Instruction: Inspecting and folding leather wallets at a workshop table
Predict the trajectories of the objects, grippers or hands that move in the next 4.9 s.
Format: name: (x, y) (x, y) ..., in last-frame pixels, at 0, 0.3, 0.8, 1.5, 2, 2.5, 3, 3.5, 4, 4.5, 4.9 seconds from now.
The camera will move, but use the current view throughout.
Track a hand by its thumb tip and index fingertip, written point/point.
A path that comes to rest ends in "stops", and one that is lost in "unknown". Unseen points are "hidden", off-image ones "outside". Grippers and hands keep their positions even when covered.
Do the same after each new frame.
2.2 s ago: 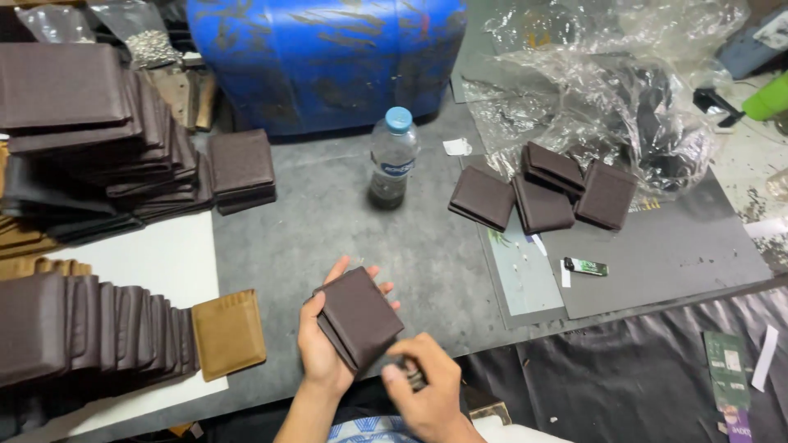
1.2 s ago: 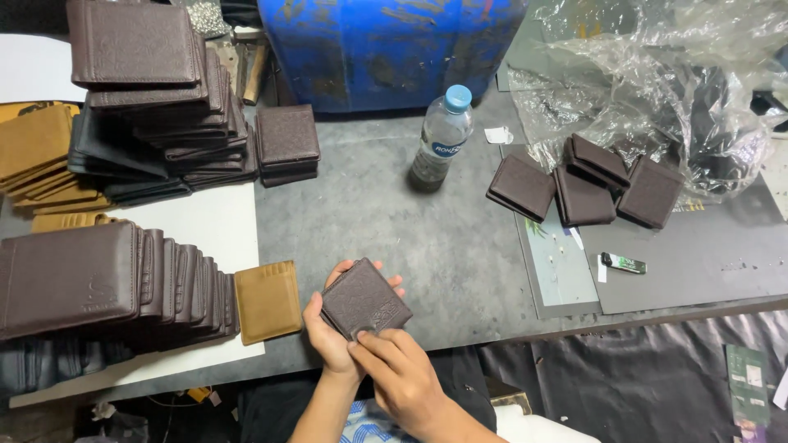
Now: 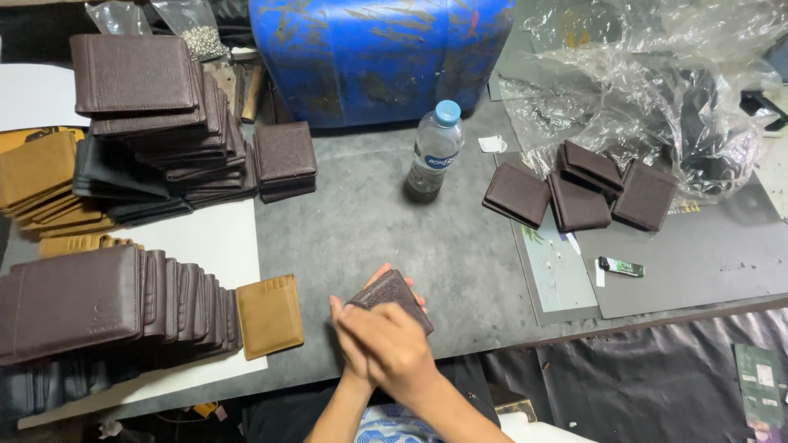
dark brown leather wallet: (389, 303) (386, 307) (371, 320) (375, 326) (384, 289) (371, 301) (362, 310) (354, 317) (353, 315) (354, 317) (343, 315)
small gray wiping pad: hidden hidden (386, 318) (388, 293) (362, 311) (335, 331) (368, 352) (386, 319) (387, 320) (396, 308) (410, 351)
left hand: (332, 297)/(386, 269) (336, 294)/(383, 268) (333, 292)/(373, 269) (319, 291)/(376, 273) (318, 299)/(394, 270) (301, 295)/(379, 261) (302, 294)/(347, 265) (301, 303)/(338, 271) (301, 306)/(333, 276) (301, 307)/(333, 274) (292, 313)/(317, 280)
right hand: (347, 331)/(341, 313) (352, 350)/(343, 333) (414, 327)/(386, 328) (400, 301)/(387, 296) (360, 317)/(345, 319) (358, 351)/(346, 352) (375, 366)/(366, 368) (401, 334)/(388, 337) (397, 333)/(386, 342) (416, 317)/(400, 325) (421, 348)/(411, 354)

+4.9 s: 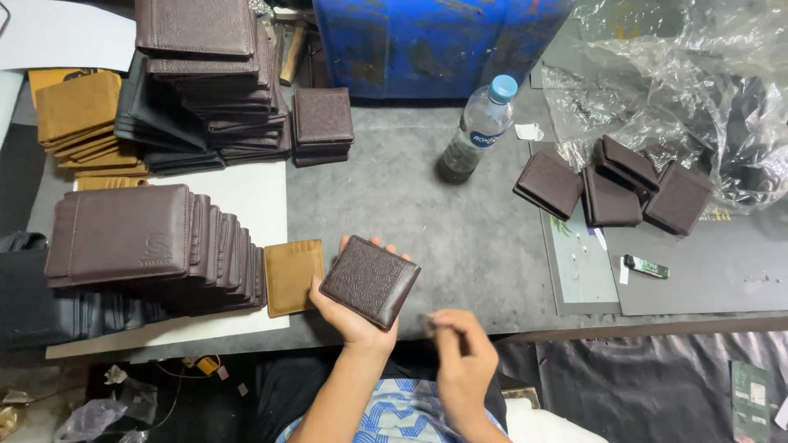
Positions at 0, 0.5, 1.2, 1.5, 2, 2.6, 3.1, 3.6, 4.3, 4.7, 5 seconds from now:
dark brown leather wallet: (369, 282) (436, 258) (396, 275) (392, 274) (382, 275) (377, 278) (381, 273) (381, 280) (377, 274) (385, 286) (383, 290)
small gray wiping pad: (433, 324) (467, 299) (447, 298) hidden hidden hidden hidden hidden hidden hidden hidden
left hand: (319, 273)/(347, 244) (383, 257)/(381, 235) (360, 256)/(373, 245) (342, 262)/(369, 244) (331, 272)/(360, 249) (326, 273)/(363, 240) (331, 268)/(366, 243) (342, 277)/(374, 235) (332, 284)/(351, 228) (343, 276)/(381, 232) (344, 273)/(383, 237)
right hand: (444, 322)/(434, 326) (442, 292)/(450, 281) (448, 303)/(444, 290) (432, 311)/(424, 289) (410, 337)/(397, 314) (399, 327)/(383, 304) (382, 337)/(368, 311) (417, 276)/(401, 256) (365, 311)/(367, 289) (407, 266)/(394, 250) (407, 258)/(390, 246)

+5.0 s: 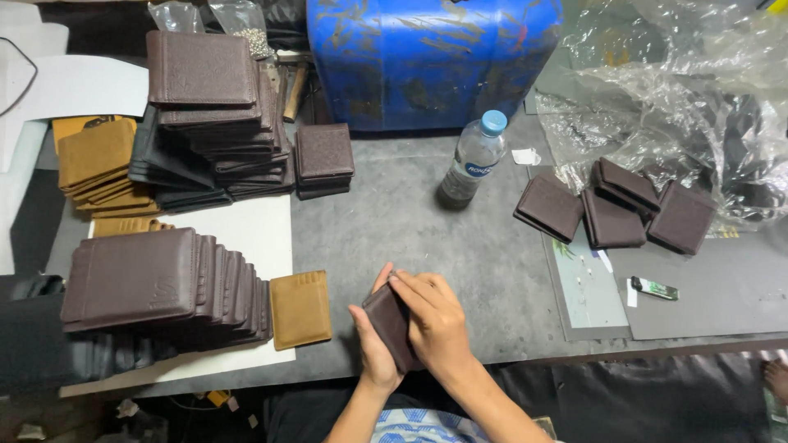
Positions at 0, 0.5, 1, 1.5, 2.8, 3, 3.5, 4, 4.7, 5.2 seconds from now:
dark brown leather wallet: (390, 324) (388, 319) (384, 301) (409, 319) (433, 279) stops
small gray wiping pad: hidden hidden hidden hidden (519, 247) (514, 229) (499, 225) (521, 257) (543, 253) (489, 316)
clear plastic bottle with blue cap: (473, 161) (473, 161) (473, 161) (473, 161) (473, 161) (473, 161) (482, 157) (473, 183) (493, 188) (482, 142)
left hand: (351, 307)/(389, 268) (343, 297)/(388, 264) (330, 291)/(364, 258) (362, 326)/(381, 269) (389, 287)/(370, 258) (388, 254)/(385, 228) (498, 176)/(483, 125) (470, 197)/(519, 191) (483, 217)/(534, 186) (502, 155)/(473, 115)
right hand: (412, 291)/(394, 280) (430, 308)/(410, 292) (433, 355)/(413, 354) (456, 315)/(438, 309) (515, 251)/(511, 231) (508, 231)/(512, 218) (505, 228)/(504, 213) (529, 256)/(532, 246) (545, 253)/(542, 242) (495, 314)/(479, 312)

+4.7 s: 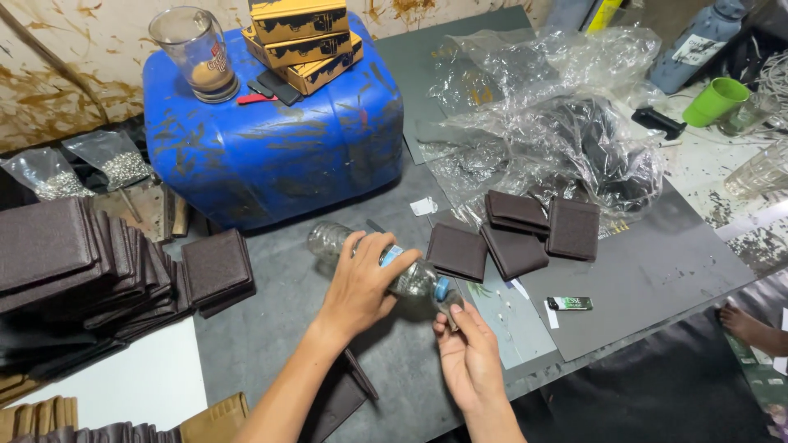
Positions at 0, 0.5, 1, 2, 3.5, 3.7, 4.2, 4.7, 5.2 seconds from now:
dark brown leather wallet: (342, 394) (342, 394) (342, 394) (355, 373) (357, 388) (352, 377) (352, 375) (360, 384) (359, 392)
small gray wiping pad: (451, 309) (390, 416) (368, 406) (393, 400) hidden hidden hidden hidden hidden
clear plastic bottle with blue cap: (382, 262) (357, 223) (345, 243) stops
left hand: (383, 291)/(414, 254) (380, 230)/(341, 200) (355, 265)/(302, 215) (350, 373)/(369, 351) (334, 360)/(338, 373) (339, 359)/(341, 374) (338, 355)/(339, 373) (338, 358)/(342, 370) (347, 359)/(340, 355)
right hand: (452, 309)/(448, 297) (391, 416)/(382, 412) (366, 410)/(360, 402) (396, 402)/(386, 394) (395, 390)/(382, 381) (367, 398)/(350, 387) (359, 389)/(349, 382) (394, 377)/(388, 374) (394, 431)/(374, 420)

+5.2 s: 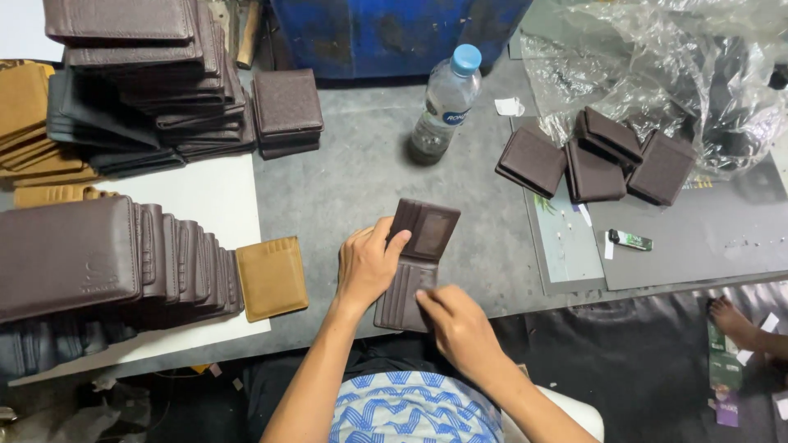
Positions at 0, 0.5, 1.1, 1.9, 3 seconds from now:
right hand: (435, 306)/(420, 292) (420, 339)/(408, 325) (426, 321)/(408, 306) (416, 334)/(410, 317) (412, 264)/(405, 260)

